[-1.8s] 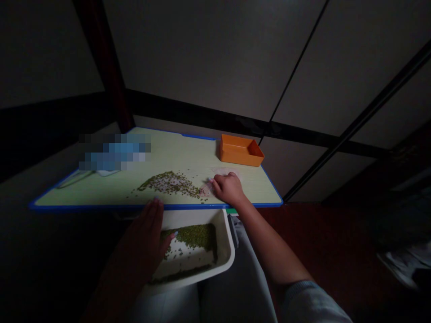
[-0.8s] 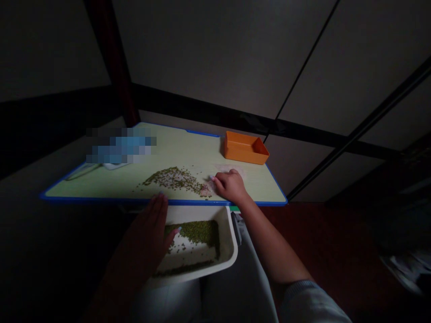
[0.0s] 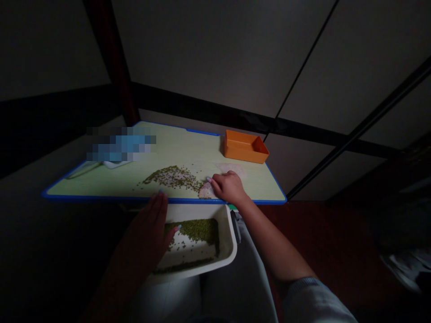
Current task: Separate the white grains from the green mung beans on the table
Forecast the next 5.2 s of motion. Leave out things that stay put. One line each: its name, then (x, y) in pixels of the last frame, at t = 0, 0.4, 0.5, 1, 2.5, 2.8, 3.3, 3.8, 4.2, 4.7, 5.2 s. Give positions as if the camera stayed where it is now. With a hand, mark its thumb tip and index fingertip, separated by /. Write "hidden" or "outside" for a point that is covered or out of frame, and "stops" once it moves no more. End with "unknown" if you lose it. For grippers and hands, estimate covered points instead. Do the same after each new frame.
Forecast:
translucent pink plastic scoop: (207, 189) (208, 190) (208, 190) (210, 191) (226, 179) (225, 180) (214, 180) (214, 185) (212, 182) (215, 185) (214, 181)
right hand: (209, 180)/(214, 184) (211, 181)/(214, 185) (211, 181)/(215, 186) (213, 181)/(216, 186) (237, 170)/(237, 177) (232, 173)/(234, 178) (218, 173)/(222, 176) (219, 176)/(222, 182) (217, 175)/(220, 180) (219, 177)/(222, 184) (220, 173)/(223, 180)

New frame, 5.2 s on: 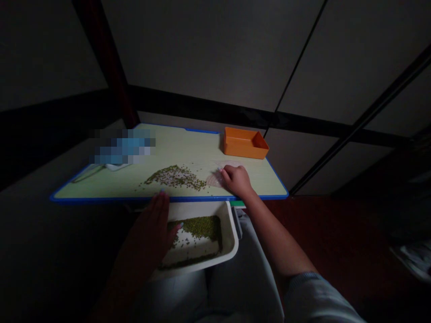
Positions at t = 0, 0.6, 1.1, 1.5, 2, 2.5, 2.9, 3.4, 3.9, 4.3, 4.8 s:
translucent pink plastic scoop: (214, 179) (214, 183) (214, 181) (214, 179) (213, 178) (212, 178) (211, 181) (212, 185) (213, 187) (213, 188) (211, 183)
right hand: (220, 170)/(224, 177) (218, 175)/(222, 180) (218, 173)/(222, 178) (219, 171)/(223, 177) (218, 171)/(223, 176) (216, 172)/(221, 176) (216, 173)/(219, 178) (216, 176)/(220, 182) (215, 178)/(220, 184) (215, 178)/(220, 186) (216, 174)/(220, 179)

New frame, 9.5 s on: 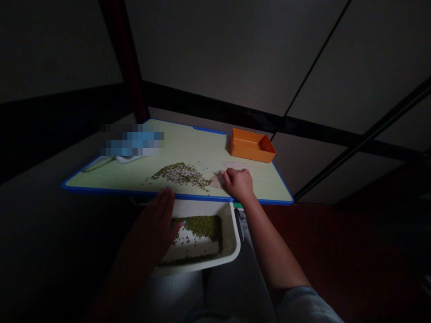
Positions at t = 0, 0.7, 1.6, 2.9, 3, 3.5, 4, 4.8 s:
translucent pink plastic scoop: (217, 180) (215, 179) (213, 181) (210, 186) (211, 186) (212, 187) (214, 183) (210, 182)
right hand: (223, 172)/(226, 179) (220, 171)/(224, 177) (217, 173)/(221, 179) (214, 177)/(217, 180) (215, 178)/(218, 182) (216, 178)/(218, 184) (218, 174)/(221, 179) (215, 173)/(218, 178)

